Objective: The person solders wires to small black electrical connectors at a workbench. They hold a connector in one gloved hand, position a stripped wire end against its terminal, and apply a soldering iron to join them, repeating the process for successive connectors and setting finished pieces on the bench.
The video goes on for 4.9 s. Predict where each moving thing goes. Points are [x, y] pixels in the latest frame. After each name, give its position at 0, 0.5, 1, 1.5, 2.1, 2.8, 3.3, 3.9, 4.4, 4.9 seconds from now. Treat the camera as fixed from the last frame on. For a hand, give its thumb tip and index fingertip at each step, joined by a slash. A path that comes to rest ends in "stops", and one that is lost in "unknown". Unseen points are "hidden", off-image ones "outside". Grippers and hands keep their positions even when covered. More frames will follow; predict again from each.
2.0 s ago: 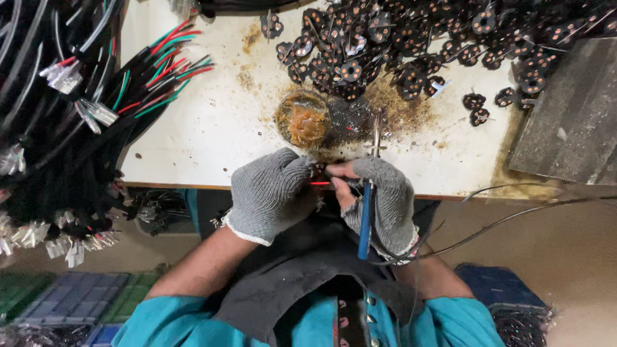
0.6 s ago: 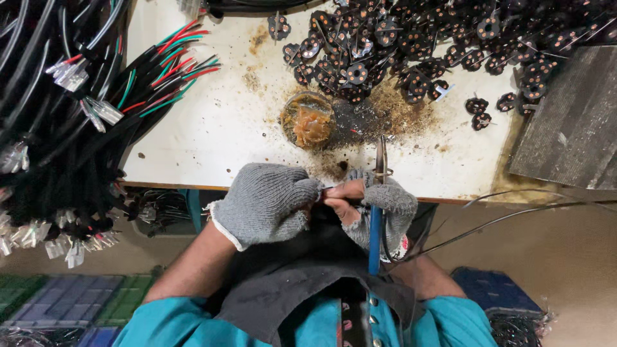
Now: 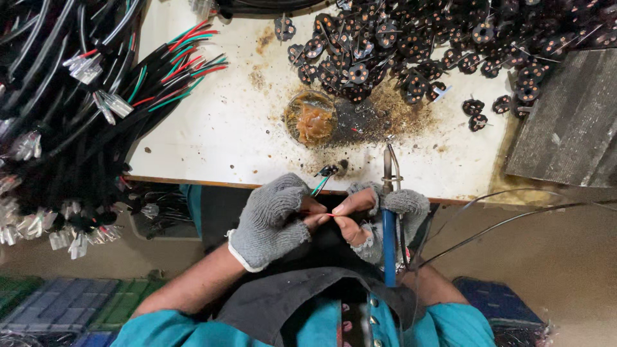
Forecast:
blue-handled soldering iron: [389, 214] [411, 190] [408, 194] [405, 192] [385, 193] [390, 206] [355, 200] [364, 197] [368, 213] [365, 229]
black cable with red and green wires: [310, 202] [245, 139] [255, 120] [256, 118] [260, 115] [295, 206] [315, 184] [317, 175] stops
round black connector with copper terminals: [329, 171] [261, 100] [274, 87] [274, 84] [272, 86] [332, 184] [333, 181] [326, 172] stops
left hand: [323, 221]/[315, 212] [281, 149]/[262, 155] [287, 132]/[270, 132] [283, 130]/[267, 130] [281, 125]/[271, 125] [310, 229]/[298, 223] [311, 207]/[303, 198] [308, 198]/[311, 173] [321, 179]/[308, 176] [324, 179]/[308, 178]
right hand: [341, 220]/[344, 212] [364, 184]/[380, 173] [361, 179]/[404, 177] [363, 186]/[404, 181] [358, 190]/[346, 183] [336, 206]/[348, 178] [332, 191]/[336, 190] [337, 179]/[346, 184] [336, 218]/[349, 189] [342, 207]/[357, 219]

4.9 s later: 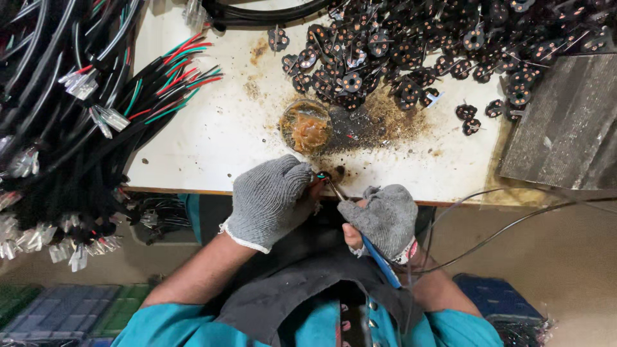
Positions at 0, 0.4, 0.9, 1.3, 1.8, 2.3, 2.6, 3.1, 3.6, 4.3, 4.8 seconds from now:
blue-handled soldering iron: [362, 232] [358, 232] [355, 231] [363, 234] [360, 233] [361, 233] [365, 234] [355, 231] [357, 231] [376, 231] [372, 230]
right hand: [339, 211]/[354, 222] [336, 215]/[353, 231] [341, 219]/[331, 215] [343, 225]/[344, 222] [341, 221]/[344, 225] [341, 220]/[348, 224] [347, 222]/[342, 218] [351, 218]/[331, 215] [351, 221]/[334, 216] [352, 220]/[354, 208] [347, 220]/[351, 205]

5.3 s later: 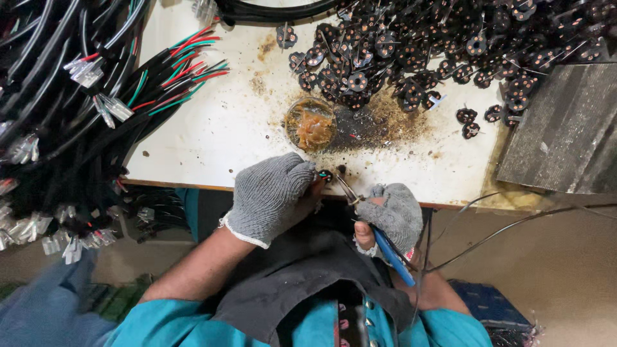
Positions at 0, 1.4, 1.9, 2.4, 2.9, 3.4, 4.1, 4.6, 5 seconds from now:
blue-handled soldering iron: [375, 231] [375, 208] [368, 200] [382, 185] [367, 210] [371, 213] [360, 205] [374, 189] [387, 221]
black cable with red and green wires: [317, 178] [316, 176] [318, 177] [317, 175] [318, 175] [319, 175] [282, 192] outside hidden
round black connector with copper terminals: [470, 130] [353, 185] [358, 172] [364, 157] [353, 167] [357, 168] [357, 168] [342, 184] [332, 195]
left hand: [321, 184]/[308, 182] [319, 184]/[303, 183] [320, 186]/[307, 182] [322, 183]/[306, 182] [323, 183]/[305, 184] [321, 186]/[308, 182] [278, 204]/[277, 184] [369, 72]/outside [321, 216]/[326, 186]
right hand: [352, 222]/[358, 210] [357, 192]/[359, 185] [342, 185]/[341, 180] [368, 174]/[364, 161] [348, 193]/[354, 184] [346, 195]/[341, 185] [339, 189]/[334, 184] [348, 178]/[366, 173] [347, 198]/[349, 197]

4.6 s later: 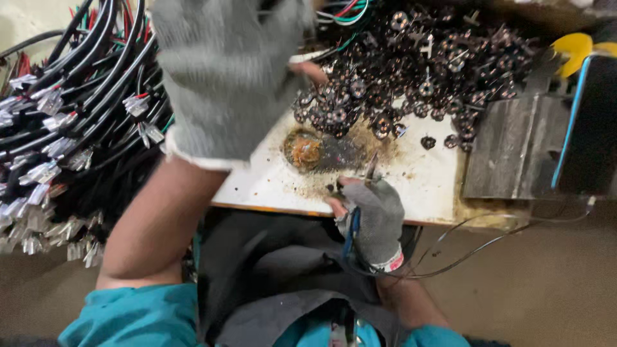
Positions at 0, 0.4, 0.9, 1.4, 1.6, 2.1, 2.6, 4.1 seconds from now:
blue-handled soldering iron: [359, 207] [372, 234] [341, 231] [364, 230] [349, 244] [348, 250] [348, 250] [341, 245]
round black connector with copper terminals: [331, 203] [323, 215] [296, 210] [305, 203] [309, 200] [313, 205] stops
left hand: [333, 95]/[329, 30] [314, 233]/[317, 204] [286, 208]/[283, 203] [298, 204]/[302, 192] [301, 202]/[309, 190] [306, 208]/[313, 198] stops
right hand: [336, 199]/[351, 192] [336, 215]/[338, 214] [324, 205]/[319, 195] [332, 228]/[336, 206] [332, 245]/[332, 236] [330, 243]/[336, 244] [330, 243]/[332, 245] [339, 241]/[317, 241]

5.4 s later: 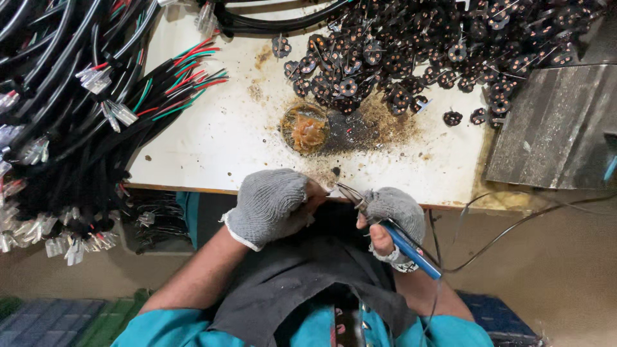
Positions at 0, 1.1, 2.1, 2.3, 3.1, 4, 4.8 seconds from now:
blue-handled soldering iron: [388, 229] [382, 231] [380, 232] [388, 232] [410, 232] [422, 198] [367, 185]
round black connector with copper terminals: [325, 196] [324, 183] [325, 184] [320, 178] [295, 192] hidden [332, 172]
left hand: [319, 202]/[317, 196] [320, 192]/[318, 186] [317, 191]/[316, 183] [313, 185]/[315, 177] [290, 189]/[291, 186] [307, 203]/[320, 187] [163, 130]/[154, 124]
right hand: [368, 225]/[366, 217] [364, 228]/[363, 220] [359, 224]/[359, 217] [368, 225]/[365, 216] [386, 205]/[389, 191] [374, 173]/[404, 169] [331, 176]/[349, 174]

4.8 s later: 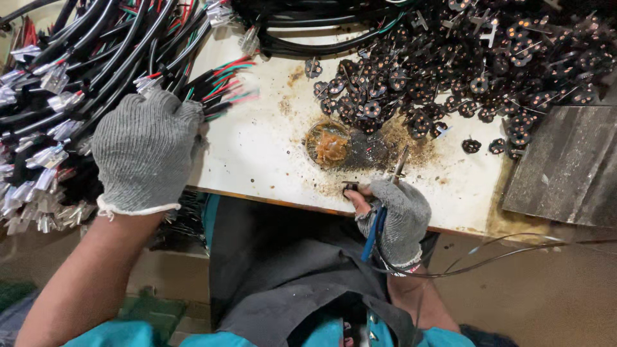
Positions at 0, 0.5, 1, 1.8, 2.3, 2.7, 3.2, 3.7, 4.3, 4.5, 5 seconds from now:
blue-handled soldering iron: [384, 204] [389, 217] [399, 224] [396, 224] [394, 227] [395, 231] [381, 216] [412, 231] [377, 250] stops
black cable with red and green wires: [210, 104] [278, 163] [336, 215] [319, 204] [326, 212] [292, 193] [294, 155] [327, 204] [331, 200] stops
left hand: [199, 136]/[192, 130] [265, 289]/[266, 274] [319, 223]/[316, 216] [328, 216]/[319, 208] [335, 223]/[327, 214] [310, 192]/[300, 190] [310, 162]/[298, 156] [326, 210]/[323, 202] [330, 208]/[324, 198] stops
right hand: [349, 193]/[367, 192] [349, 202]/[363, 199] [348, 223]/[375, 207] [346, 219]/[356, 211] [351, 218]/[356, 216] [362, 209]/[367, 205] [349, 203]/[365, 206] [376, 243]/[374, 211] [358, 241]/[358, 229] stops

